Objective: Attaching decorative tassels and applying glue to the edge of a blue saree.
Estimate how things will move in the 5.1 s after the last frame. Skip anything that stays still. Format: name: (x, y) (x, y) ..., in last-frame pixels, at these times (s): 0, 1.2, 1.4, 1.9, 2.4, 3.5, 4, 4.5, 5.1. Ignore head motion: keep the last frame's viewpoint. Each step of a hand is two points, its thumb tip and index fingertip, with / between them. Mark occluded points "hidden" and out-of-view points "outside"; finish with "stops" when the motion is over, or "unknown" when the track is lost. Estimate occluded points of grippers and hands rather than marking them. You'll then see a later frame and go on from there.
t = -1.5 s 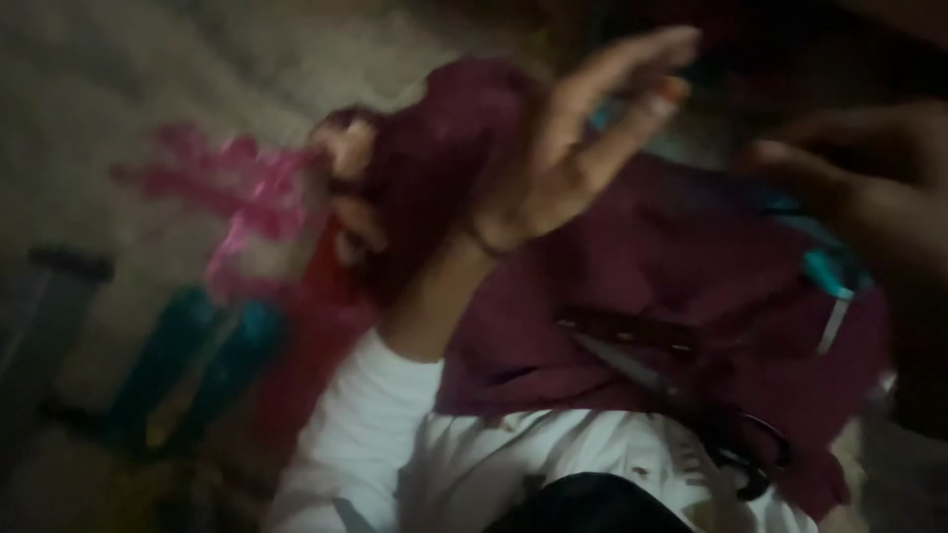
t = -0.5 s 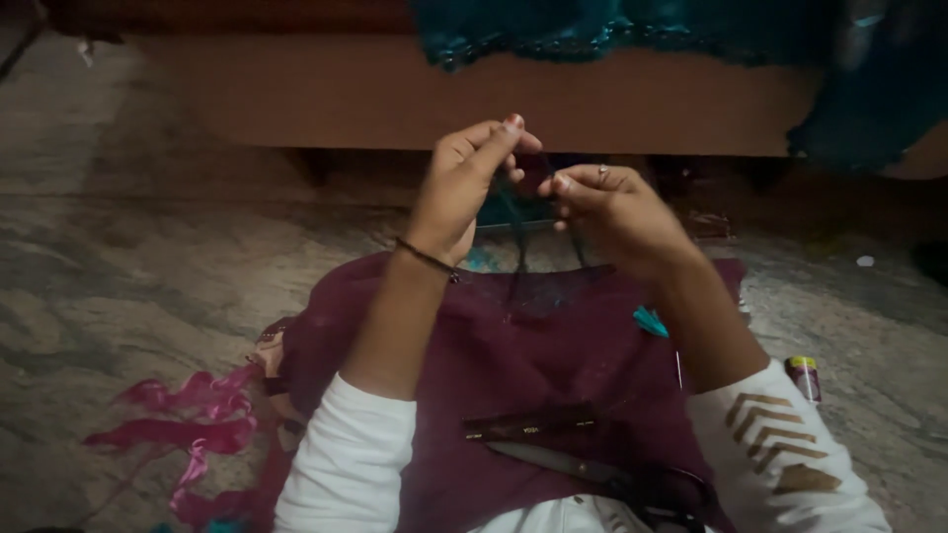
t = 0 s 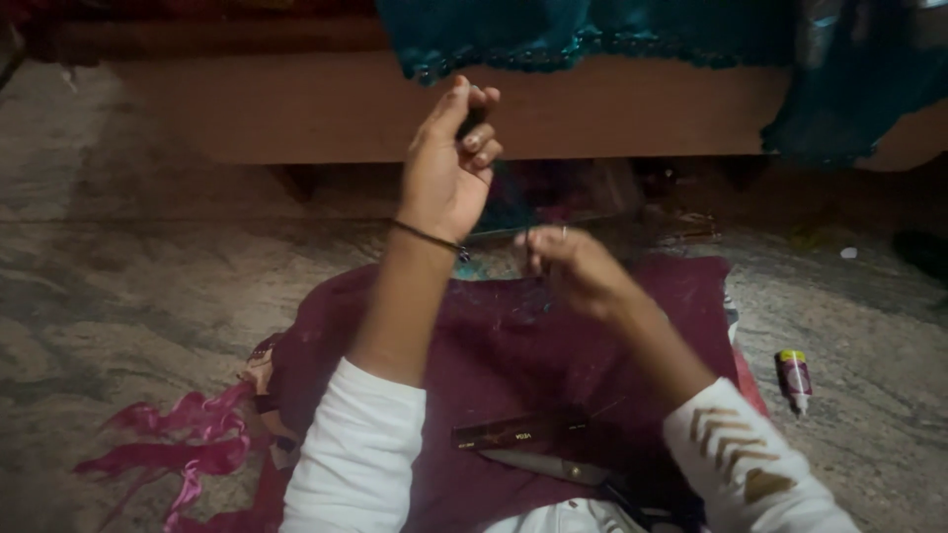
teal silk thread bundle: (501, 185) (487, 272) (497, 276) (488, 281) (494, 266) (483, 297) (453, 256) (518, 281) (476, 292)
large black-handled scissors: (600, 478) (617, 458) (618, 460) (642, 373) (629, 354) (603, 359) (608, 475) (601, 482) (601, 482)
left hand: (458, 85)/(476, 99) (451, 177)/(491, 213) (471, 176)/(512, 215) (462, 171)/(522, 227) (461, 179)/(517, 243) (504, 243)/(511, 257) (454, 199)/(465, 210) (523, 208)/(537, 220) (404, 218)/(415, 221)
right hand: (534, 239)/(526, 244) (678, 519)/(654, 471) (679, 517)/(653, 467) (669, 452)/(676, 445) (674, 422)/(677, 420) (683, 381)/(655, 427) (661, 503)/(638, 486) (533, 307)/(522, 294) (583, 339)/(575, 344)

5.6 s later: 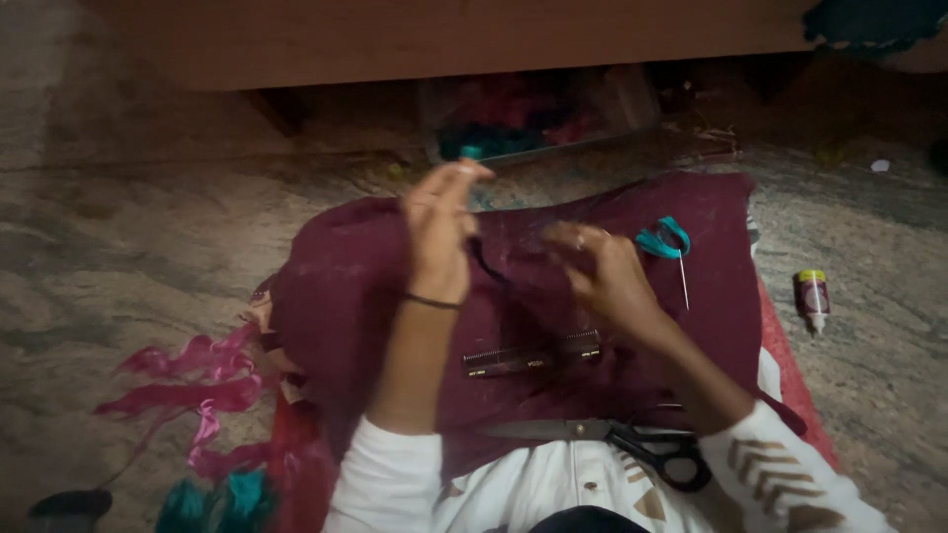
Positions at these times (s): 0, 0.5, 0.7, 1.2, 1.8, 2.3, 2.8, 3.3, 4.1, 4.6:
teal silk thread bundle: (477, 237) (452, 255) (451, 261) (374, 277) (363, 271) (369, 318) (453, 298) (469, 289) (473, 299) (456, 257)
left hand: (467, 168)/(481, 175) (373, 177)/(386, 180) (366, 188)/(379, 190) (316, 232)/(322, 231) (344, 242)/(362, 246) (277, 261)/(295, 260) (446, 269)/(461, 273) (472, 271)/(485, 281) (482, 283)/(490, 286) (438, 222)/(455, 231)
right hand: (560, 267)/(548, 251) (571, 278)/(562, 284) (572, 279)/(565, 283) (655, 416)/(666, 397) (392, 313)/(375, 275) (489, 313)/(484, 315) (471, 296)/(459, 280) (489, 293)/(485, 279) (560, 301)/(545, 249) (673, 470)/(646, 444)

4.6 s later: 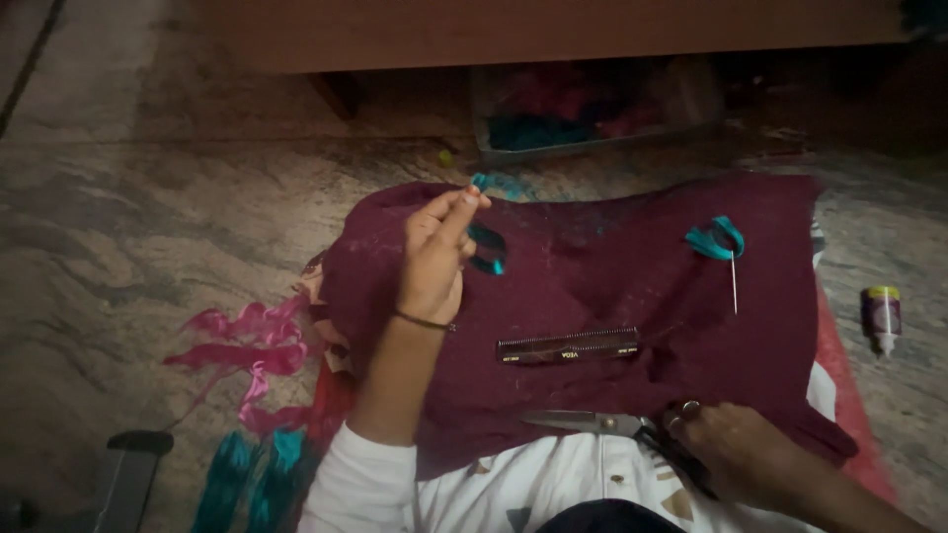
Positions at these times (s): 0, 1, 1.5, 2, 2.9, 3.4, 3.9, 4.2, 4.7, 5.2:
teal silk thread bundle: (486, 234) (476, 197) (483, 203) (477, 206) (488, 217) (487, 221) (496, 213) (503, 212) (503, 228) (561, 236)
large black-handled scissors: (630, 426) (595, 382) (611, 400) (607, 416) (611, 404) (585, 352) (632, 330) (637, 332) (638, 446) (648, 451)
left hand: (469, 199)/(486, 208) (447, 159)/(465, 160) (449, 172)/(466, 174) (450, 168)/(471, 172) (470, 182)/(488, 181) (459, 189)/(479, 189) (428, 230)/(434, 230) (426, 220)/(435, 218) (432, 185)/(450, 189) (530, 202)/(549, 208)
right hand: (708, 464)/(681, 435) (706, 404)/(608, 470) (714, 419)/(624, 492) (710, 432)/(632, 510) (706, 424)/(638, 501) (673, 361)/(616, 434) (723, 373)/(653, 419) (732, 380)/(668, 411) (696, 494)/(686, 452) (574, 254)/(560, 240)

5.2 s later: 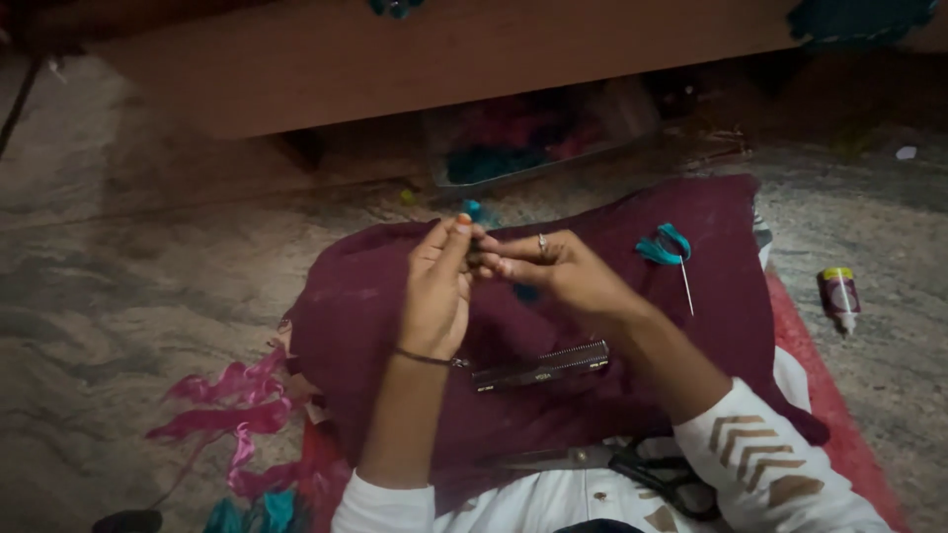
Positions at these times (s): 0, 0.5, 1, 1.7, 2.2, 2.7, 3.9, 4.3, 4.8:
teal silk thread bundle: (492, 255) (490, 265) (577, 257) (618, 309) (568, 293) (529, 262) (542, 256) (541, 255) (530, 248)
long steel needle: hidden hidden hidden hidden hidden (636, 267) (603, 246) (606, 249) (590, 253)
left hand: (459, 226)/(478, 230) (440, 243)/(454, 245) (561, 235)/(562, 215) (630, 325)/(634, 311) (582, 294)/(584, 283) (544, 259)/(548, 247) (562, 256)/(566, 247) (559, 255)/(564, 248) (546, 243)/(554, 235)
right hand: (505, 270)/(492, 259) (541, 277)/(533, 286) (599, 270)/(602, 263) (648, 331)/(644, 333) (623, 366)/(624, 360) (641, 282)/(638, 272) (597, 251)/(599, 247) (597, 253)/(599, 252) (584, 252)/(584, 254)

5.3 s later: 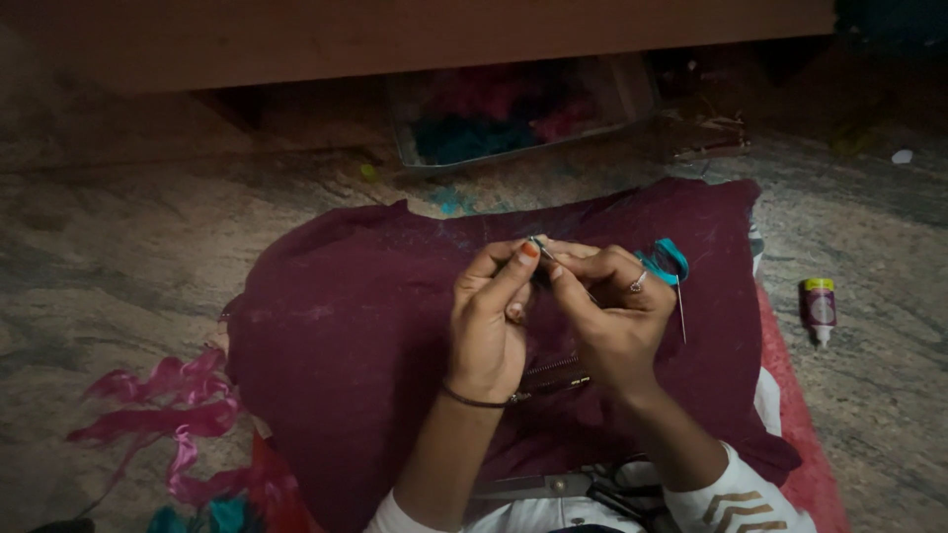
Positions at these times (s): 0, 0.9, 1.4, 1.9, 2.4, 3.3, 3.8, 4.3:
teal silk thread bundle: (533, 258) (520, 272) (530, 262) (523, 260) (522, 257) (522, 260) (511, 263) (524, 247)
long steel needle: (551, 259) (554, 292) (556, 308) (547, 307) (537, 308) (531, 268) (550, 305) (548, 293)
left hand: (522, 251)/(532, 248) (518, 254)/(531, 259) (552, 259)/(558, 232) (549, 259)/(548, 246) (546, 264)/(544, 250) (519, 231)/(524, 242) (548, 279)/(534, 247) (524, 247)/(527, 251)
right hand: (557, 269)/(556, 264) (548, 258)/(545, 241) (569, 248)/(558, 253) (563, 249)/(554, 262) (556, 251)/(548, 263) (543, 233)/(545, 231) (548, 249)/(537, 257) (557, 246)/(542, 230)

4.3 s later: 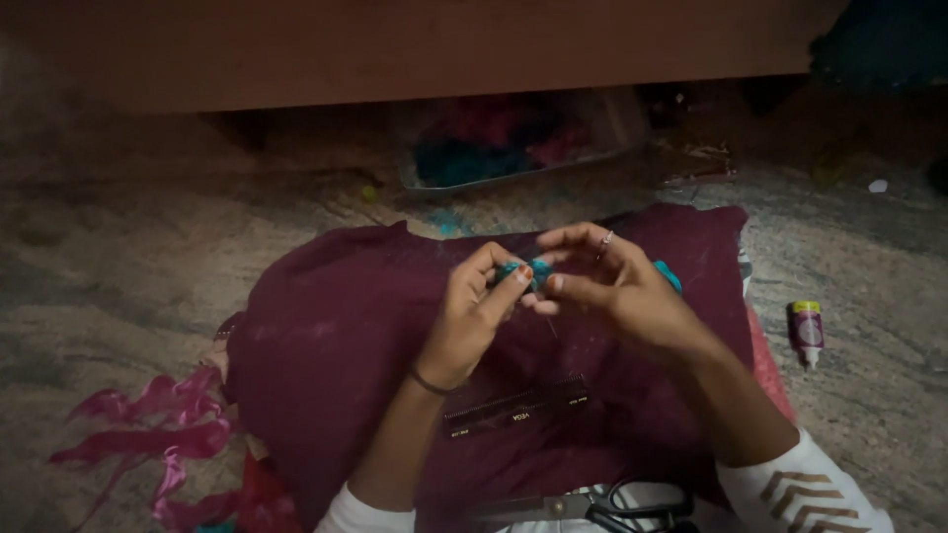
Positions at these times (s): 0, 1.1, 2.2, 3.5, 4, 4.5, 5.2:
teal silk thread bundle: (527, 272) (546, 294) (603, 277) (557, 294) (553, 305) (555, 288) (531, 360)
long steel needle: (550, 317) hidden (611, 312) (567, 312) (564, 319) (571, 335) hidden
left hand: (527, 273)/(530, 277) (574, 299)/(558, 278) (589, 296)/(591, 297) (545, 301)/(552, 305) (549, 317)/(555, 325) (536, 316)/(537, 319) (430, 168)/(453, 148)
right hand: (558, 272)/(544, 257) (565, 277)/(561, 279) (611, 312)/(610, 296) (578, 320)/(574, 306) (580, 326)/(585, 329) (666, 312)/(656, 276) (499, 154)/(491, 150)

